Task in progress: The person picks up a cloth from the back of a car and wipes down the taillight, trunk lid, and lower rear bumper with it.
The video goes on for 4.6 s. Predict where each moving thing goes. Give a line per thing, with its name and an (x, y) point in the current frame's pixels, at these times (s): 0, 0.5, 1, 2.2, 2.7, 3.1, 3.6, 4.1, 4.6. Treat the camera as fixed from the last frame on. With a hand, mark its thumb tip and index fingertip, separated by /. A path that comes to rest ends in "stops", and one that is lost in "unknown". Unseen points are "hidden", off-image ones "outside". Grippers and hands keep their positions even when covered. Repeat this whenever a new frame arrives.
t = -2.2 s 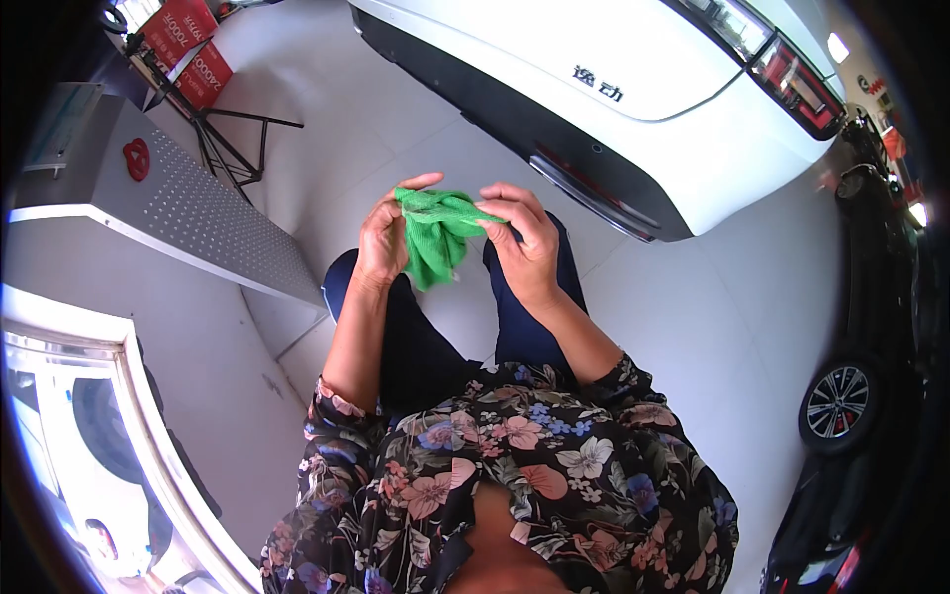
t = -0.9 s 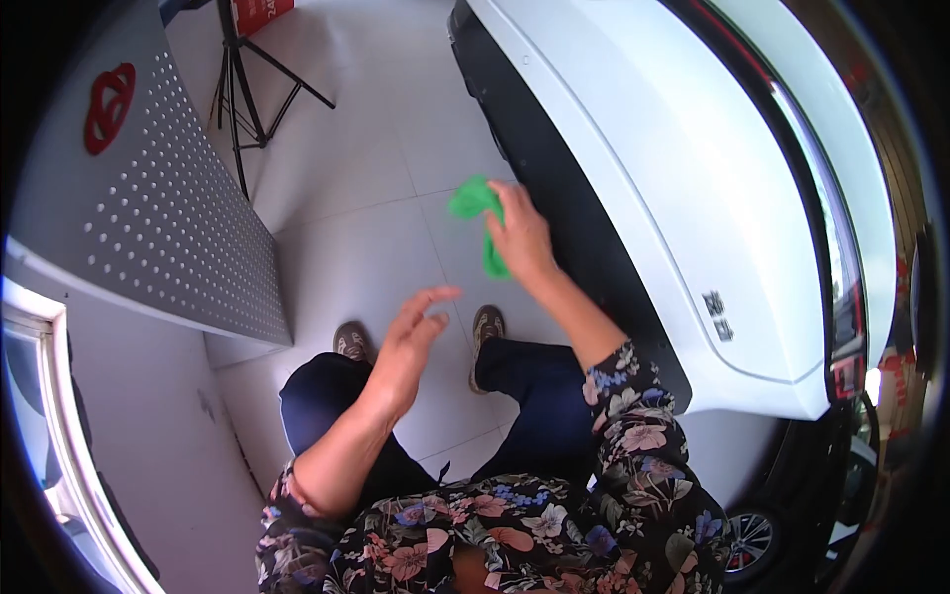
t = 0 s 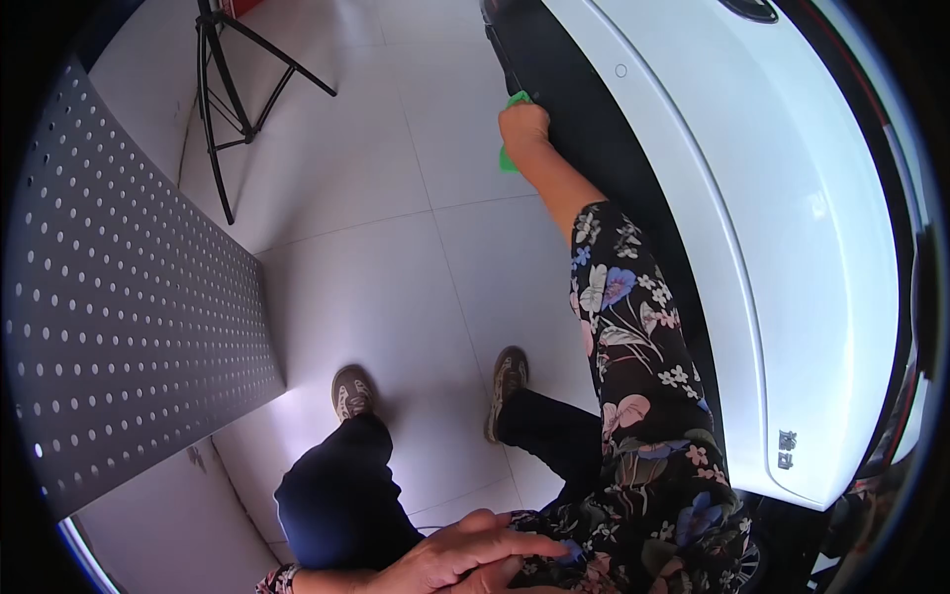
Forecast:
green cleaning cloth: (511, 134) (509, 151) (511, 156) (510, 221) (531, 228) (536, 230) (529, 199) (607, 282) (646, 314)
left hand: (529, 586)/(556, 549) outside/(555, 576) (463, 577)/(501, 576) (348, 220)/(365, 226) (333, 157)/(345, 161) (362, 112)/(375, 116) (427, 137)/(426, 144) (422, 164)/(410, 166) (425, 165)/(414, 168)
right hand: (515, 128)/(516, 126) (527, 124)/(529, 121) (523, 139)/(527, 129) (521, 210)/(522, 199) (545, 230)/(541, 212) (547, 229)/(543, 210) (543, 206)/(542, 185) (619, 292)/(618, 269) (661, 320)/(660, 307)

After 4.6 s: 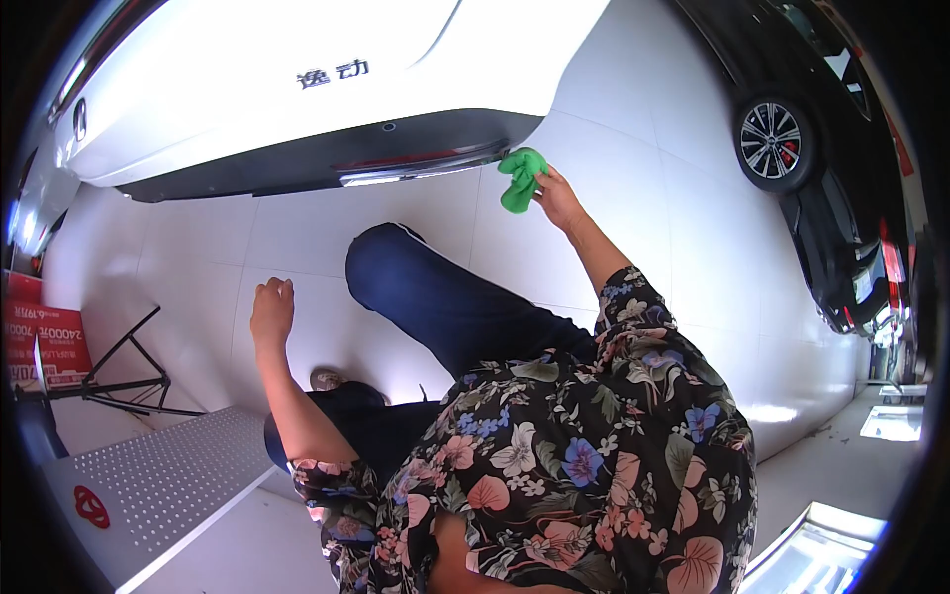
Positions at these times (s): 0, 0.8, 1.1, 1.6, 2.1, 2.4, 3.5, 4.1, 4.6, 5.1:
green cleaning cloth: (521, 178) (501, 165) (507, 158) (493, 152) (478, 147) (485, 145) (498, 148) (491, 148) (490, 158) (516, 148)
left hand: (287, 282)/(282, 288) (276, 320)/(272, 319) (258, 378)/(258, 378) (237, 392)/(238, 391) (224, 447)/(223, 450) (232, 457)/(232, 468) (245, 465)/(247, 466) (259, 475)/(255, 483) (257, 477)/(252, 480) (270, 488)/(268, 487)
right hand: (535, 172)/(525, 162) (517, 143)/(514, 149) (520, 136)/(518, 142) (509, 129)/(503, 137) (484, 138)/(481, 147) (490, 134)/(487, 145) (509, 128)/(508, 137) (505, 127)/(503, 137) (503, 135)/(492, 141) (534, 139)/(512, 135)

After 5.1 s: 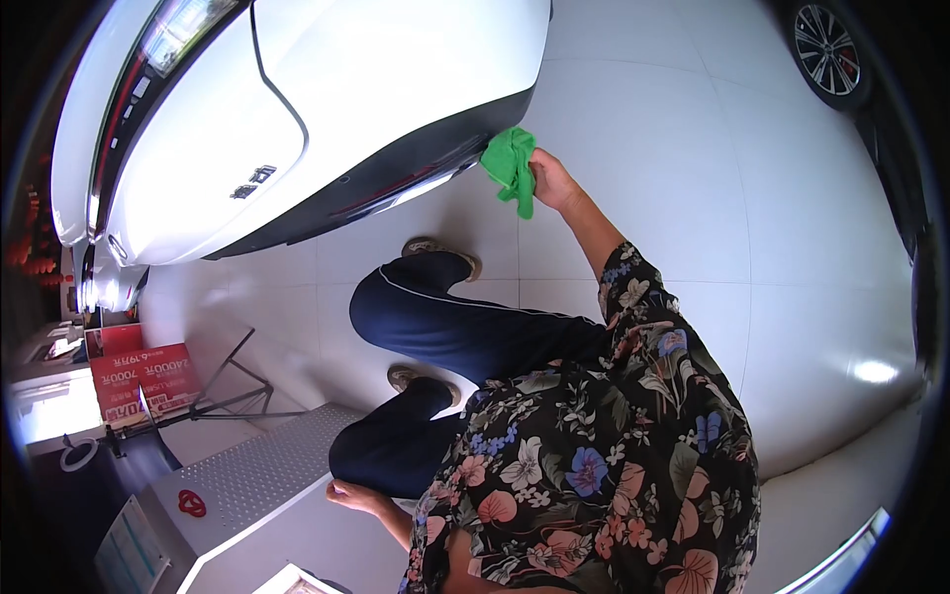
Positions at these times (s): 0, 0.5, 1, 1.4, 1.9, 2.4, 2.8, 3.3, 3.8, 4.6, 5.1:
green cleaning cloth: (511, 165) (503, 184) (464, 212) (424, 294) (429, 314) (393, 315) (350, 343) (348, 333) (261, 173) (236, 261) (285, 263)
left hand: (332, 483)/(335, 481) (336, 482)/(336, 482) (365, 373)/(338, 359) (419, 310)/(406, 287) (383, 318)/(390, 314) (401, 337)/(383, 309) (327, 342)/(359, 331) (324, 355)/(338, 332) (345, 341)/(345, 336) (351, 340)/(348, 332) (368, 345)/(361, 331)
right hand: (525, 150)/(505, 151) (512, 166)/(493, 170) (465, 207)/(465, 210) (439, 298)/(434, 275) (437, 312)/(415, 278) (386, 299)/(379, 277) (353, 360)/(319, 275) (352, 324)/(322, 290) (274, 162)/(218, 151) (248, 253)/(225, 262) (268, 261)/(250, 269)

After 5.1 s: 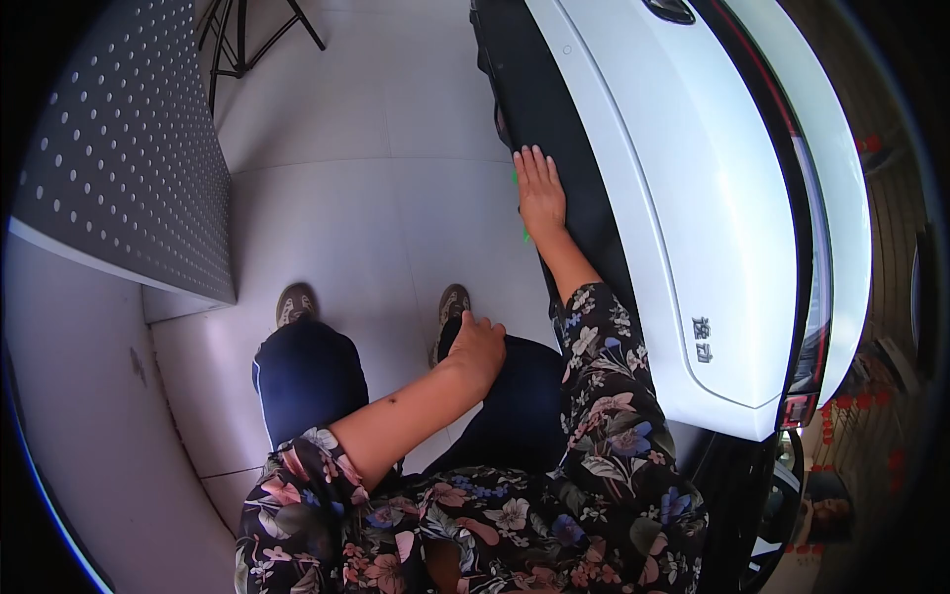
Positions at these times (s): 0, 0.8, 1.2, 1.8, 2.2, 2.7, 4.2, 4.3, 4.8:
green cleaning cloth: (522, 205) (544, 277) (542, 297) (515, 210) (541, 276) (578, 394) (504, 273) (517, 273) (544, 298)
left hand: (476, 361)/(484, 344) (471, 345)/(477, 332) (481, 362)/(487, 353) (476, 348)/(480, 337) (473, 326)/(471, 316) (460, 315)/(458, 297) (496, 226)/(505, 238) (509, 232)/(517, 236) (554, 306)/(528, 275)
right hand: (526, 181)/(520, 152) (555, 290)/(551, 262) (547, 283)/(544, 258) (521, 208)/(518, 188) (545, 292)/(540, 274) (581, 398)/(580, 391) (518, 289)/(519, 257) (538, 286)/(535, 263) (562, 297)/(571, 276)

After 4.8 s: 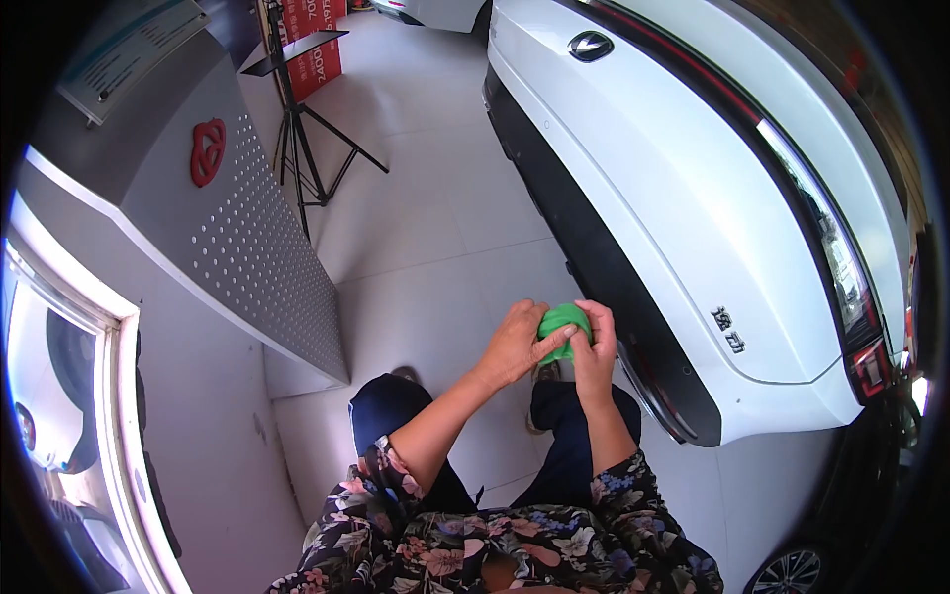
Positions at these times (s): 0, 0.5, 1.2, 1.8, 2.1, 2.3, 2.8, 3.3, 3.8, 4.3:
green cleaning cloth: (563, 330) (568, 334) (556, 344) (535, 352) (533, 349) (530, 332) (521, 327) (538, 346) (554, 347) (530, 342)
left hand: (569, 333)/(552, 318) (556, 342)/(550, 322) (547, 335)/(546, 339) (539, 322)/(551, 329) (525, 310)/(539, 315) (524, 306)/(538, 310) (528, 305)/(532, 304) (538, 318)/(545, 320) (558, 328)/(555, 318) (533, 314)/(532, 309)
right hand: (576, 325)/(579, 306) (594, 315)/(589, 301) (571, 325)/(568, 312) (555, 331)/(558, 313) (532, 348)/(547, 313) (520, 356)/(542, 310) (538, 342)/(542, 313) (549, 334)/(554, 323) (570, 327)/(581, 319) (545, 343)/(553, 326)

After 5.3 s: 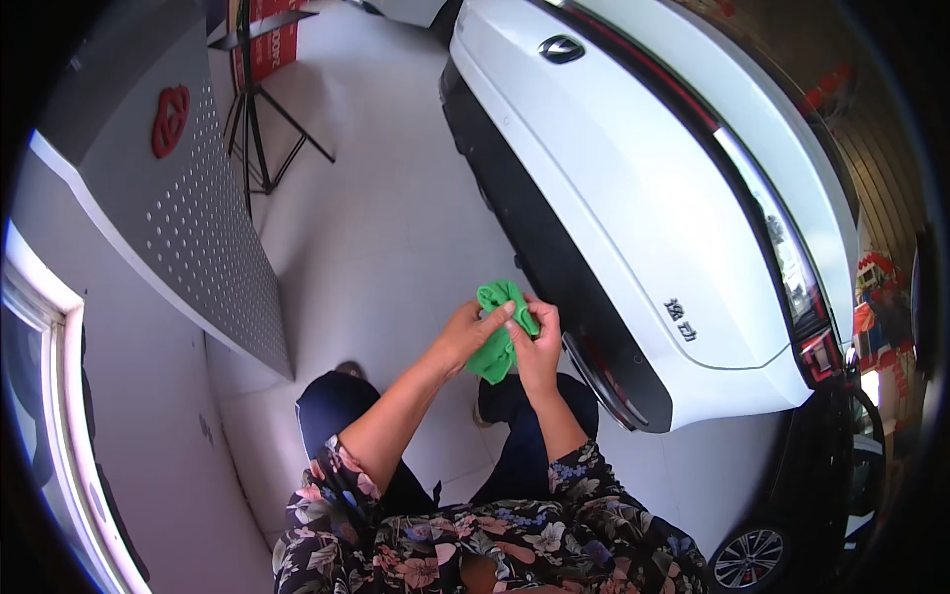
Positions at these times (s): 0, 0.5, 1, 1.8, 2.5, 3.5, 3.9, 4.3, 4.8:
green cleaning cloth: (500, 328) (506, 338) (708, 268) (599, 111) (595, 72) (768, 351) (770, 354) (771, 353) (727, 384)
left hand: (508, 304)/(508, 307) (501, 318)/(513, 320) (501, 322)/(512, 324) (509, 320)/(516, 318) (514, 367)/(513, 366) (466, 391)/(463, 381) (484, 418)/(484, 409) (516, 435)/(516, 427) (441, 373)/(444, 357)
right hand: (505, 321)/(522, 306) (519, 353)/(525, 316) (687, 243)/(721, 211) (601, 95)/(595, 69) (574, 60)/(569, 44) (764, 345)/(777, 319) (766, 345)/(781, 324) (760, 348)/(783, 329) (716, 376)/(739, 371)

